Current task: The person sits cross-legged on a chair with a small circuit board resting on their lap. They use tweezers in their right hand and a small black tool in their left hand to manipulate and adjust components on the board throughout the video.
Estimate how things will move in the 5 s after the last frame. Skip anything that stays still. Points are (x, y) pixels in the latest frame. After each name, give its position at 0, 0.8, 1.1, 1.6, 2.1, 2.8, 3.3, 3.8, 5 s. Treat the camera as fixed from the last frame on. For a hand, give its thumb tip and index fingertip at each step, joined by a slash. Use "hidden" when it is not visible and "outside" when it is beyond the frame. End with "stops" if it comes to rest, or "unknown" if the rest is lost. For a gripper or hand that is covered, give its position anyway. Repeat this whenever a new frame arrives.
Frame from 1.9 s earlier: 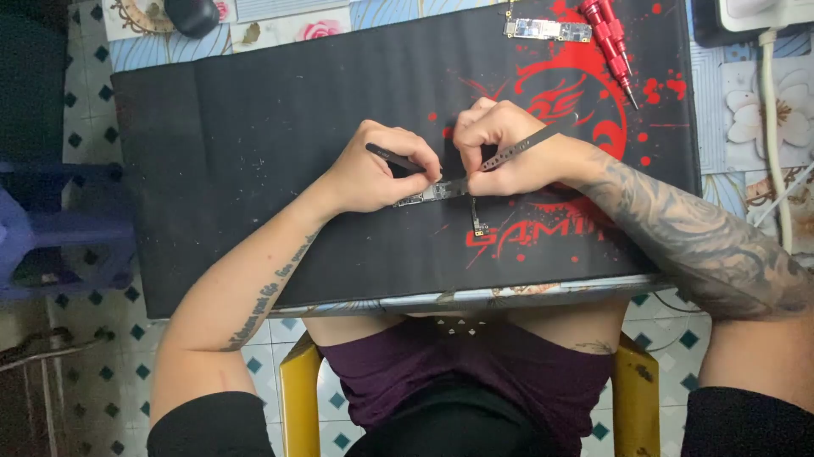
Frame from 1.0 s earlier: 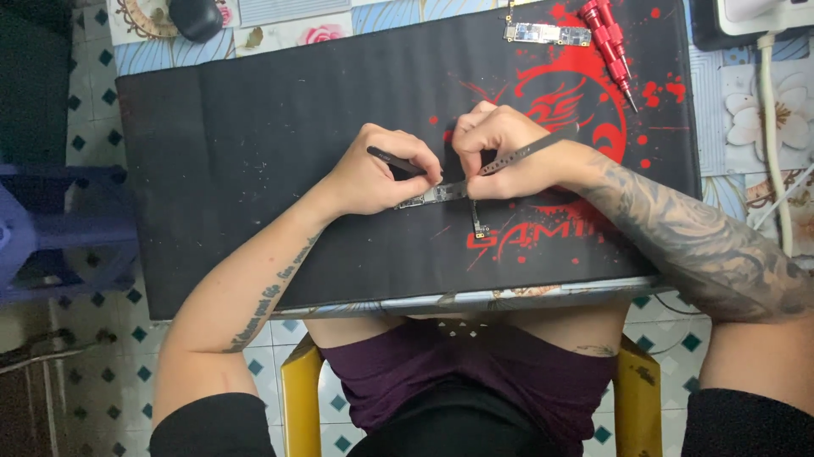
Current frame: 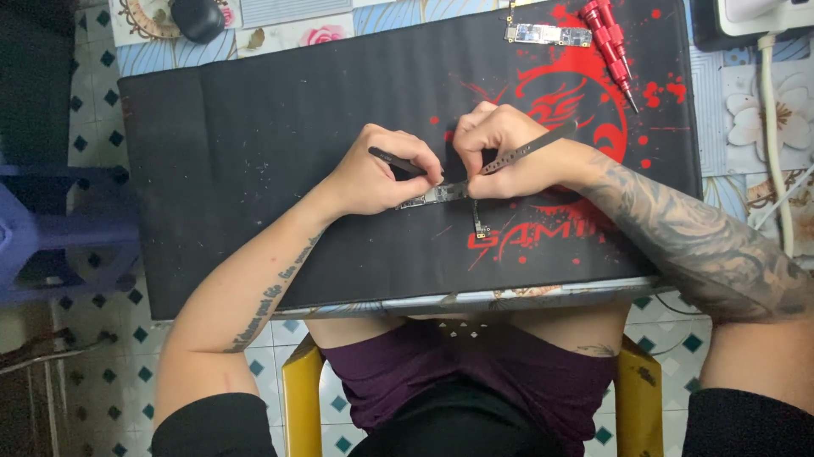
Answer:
silver perforated tweezers: (524, 150) (524, 150) (524, 149) (522, 154) (529, 139) (493, 149) (513, 134) stops
slim black tool: (401, 163) (401, 164) (401, 163) (401, 164) (400, 165) (404, 173) (407, 177) stops
left hand: (430, 181)/(437, 183) (430, 181)/(437, 183) (430, 182)/(437, 184) (431, 181)/(436, 183) (430, 181)/(436, 185) (437, 188)/(439, 195) (445, 192)/(445, 196) stops
right hand: (470, 183)/(473, 184) (465, 186)/(467, 188) (465, 184)/(471, 186) (465, 188)/(475, 192) (460, 178)/(466, 176) (459, 191)/(453, 180) (470, 179)/(483, 172) (474, 184)/(473, 180) (474, 176)/(470, 172)

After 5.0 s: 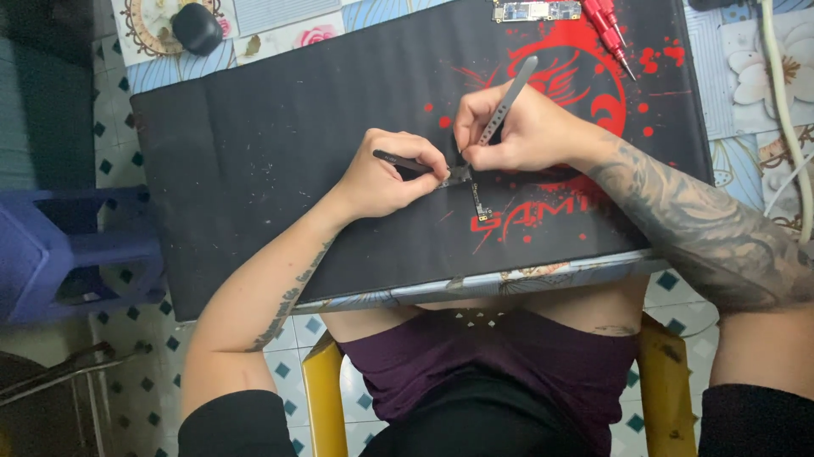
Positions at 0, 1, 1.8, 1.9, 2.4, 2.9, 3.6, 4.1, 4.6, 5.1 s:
right hand: (469, 155)/(465, 151) (464, 153)/(463, 147) (465, 143)/(469, 133) (464, 155)/(463, 149) (465, 148)/(462, 134) (468, 144)/(467, 134) (475, 156)/(463, 154) (464, 162)/(459, 161) (476, 159)/(464, 160) (476, 160)/(469, 158)

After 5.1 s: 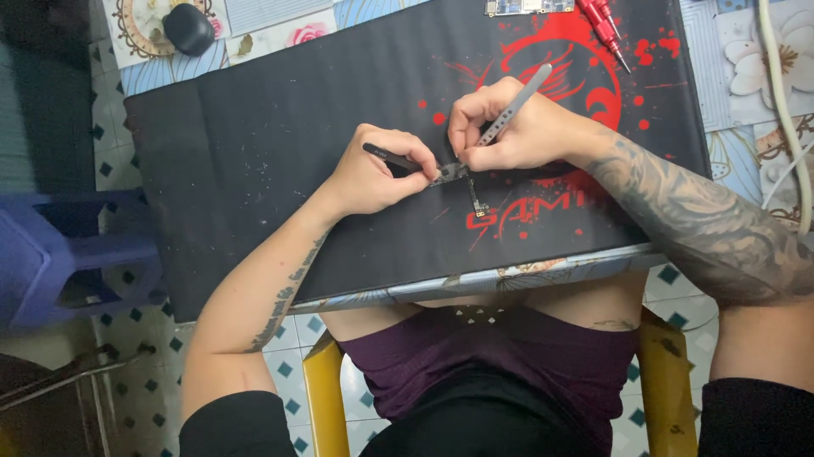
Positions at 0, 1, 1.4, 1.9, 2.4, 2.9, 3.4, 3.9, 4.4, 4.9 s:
silver perforated tweezers: (507, 114) (510, 121) (511, 121) (514, 120) (514, 119) (514, 121) (517, 115) (519, 112) (510, 135) (514, 132)
right hand: (471, 157)/(464, 155) (470, 154)/(457, 157) (469, 153)/(458, 159) (474, 153)/(464, 156) (474, 155)/(464, 157) (472, 153)/(465, 156) (474, 150)/(461, 154) (467, 149)/(481, 144) (463, 170)/(471, 166) (468, 167)/(479, 163)

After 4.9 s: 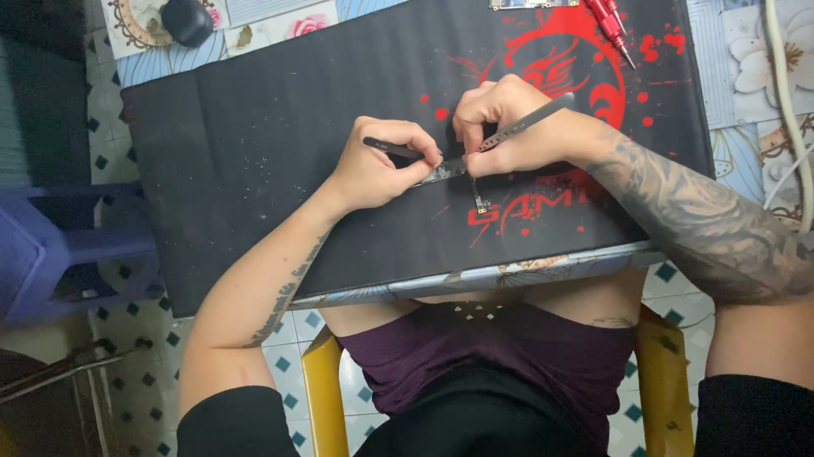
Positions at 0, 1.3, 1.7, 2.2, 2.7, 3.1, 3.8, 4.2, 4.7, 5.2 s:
silver perforated tweezers: (519, 127) (516, 130) (521, 127) (521, 132) (522, 132) (516, 137) (511, 145) (513, 143) (519, 138) (512, 140)
right hand: (472, 162)/(483, 159) (457, 168)/(478, 158) (462, 165)/(492, 155) (463, 165)/(485, 157) (466, 164)/(488, 156) (461, 166)/(485, 158) (459, 171)/(478, 165) (459, 169)/(481, 164) (470, 168)/(491, 157) (454, 170)/(478, 165)

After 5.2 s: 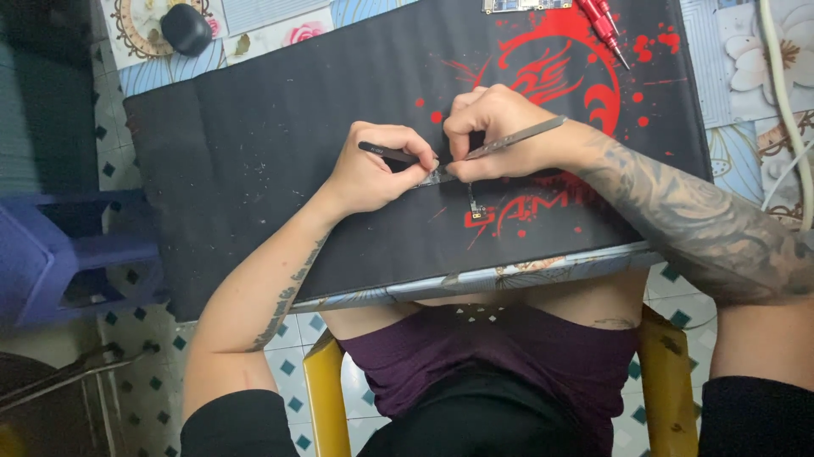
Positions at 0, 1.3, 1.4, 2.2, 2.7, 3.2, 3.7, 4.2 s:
silver perforated tweezers: (506, 141) (502, 134) (501, 133) (517, 128) (511, 134) (500, 142) stops
right hand: (449, 172)/(472, 167) (450, 162)/(460, 156) (449, 164)/(462, 159) (473, 166)/(482, 163) (465, 168)/(479, 165) (452, 169)/(470, 167) stops

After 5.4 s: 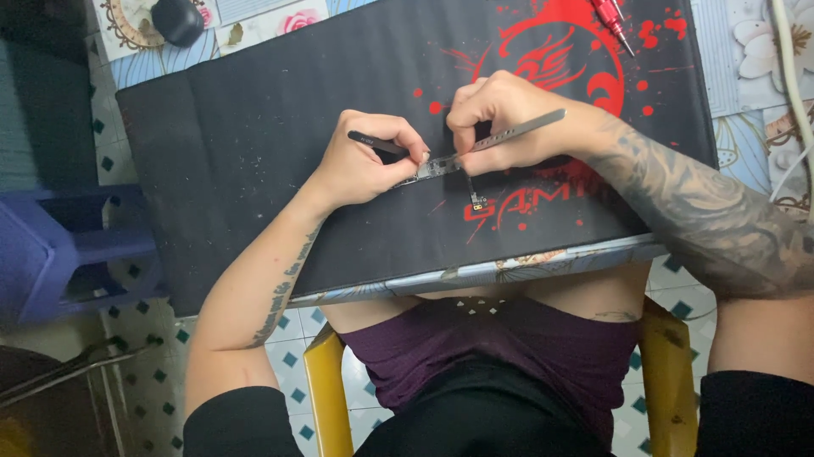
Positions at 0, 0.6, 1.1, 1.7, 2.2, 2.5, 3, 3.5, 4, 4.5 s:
silver perforated tweezers: (509, 133) (506, 132) (505, 137) (504, 136) (506, 140) (508, 134) (508, 138) (518, 132) (544, 87) (527, 76)
slim black tool: (380, 145) (380, 143) (381, 144) (381, 144) (380, 143) (381, 144) (381, 144) (381, 144) (381, 142) (366, 122)
left hand: (420, 157)/(420, 163) (417, 155)/(420, 162) (417, 157)/(420, 163) (420, 155)/(420, 162) (417, 157)/(420, 163) (417, 157)/(420, 163) (420, 157)/(420, 163) (418, 155)/(419, 164) (416, 152)/(419, 161) (418, 125)/(410, 125)
right hand: (463, 164)/(477, 162) (456, 160)/(469, 160) (458, 162)/(471, 162) (458, 163)/(466, 165) (459, 164)/(470, 167) (460, 160)/(467, 165) (463, 163)/(474, 162) (475, 163)/(486, 162) (483, 118)/(481, 118) (458, 102)/(471, 104)

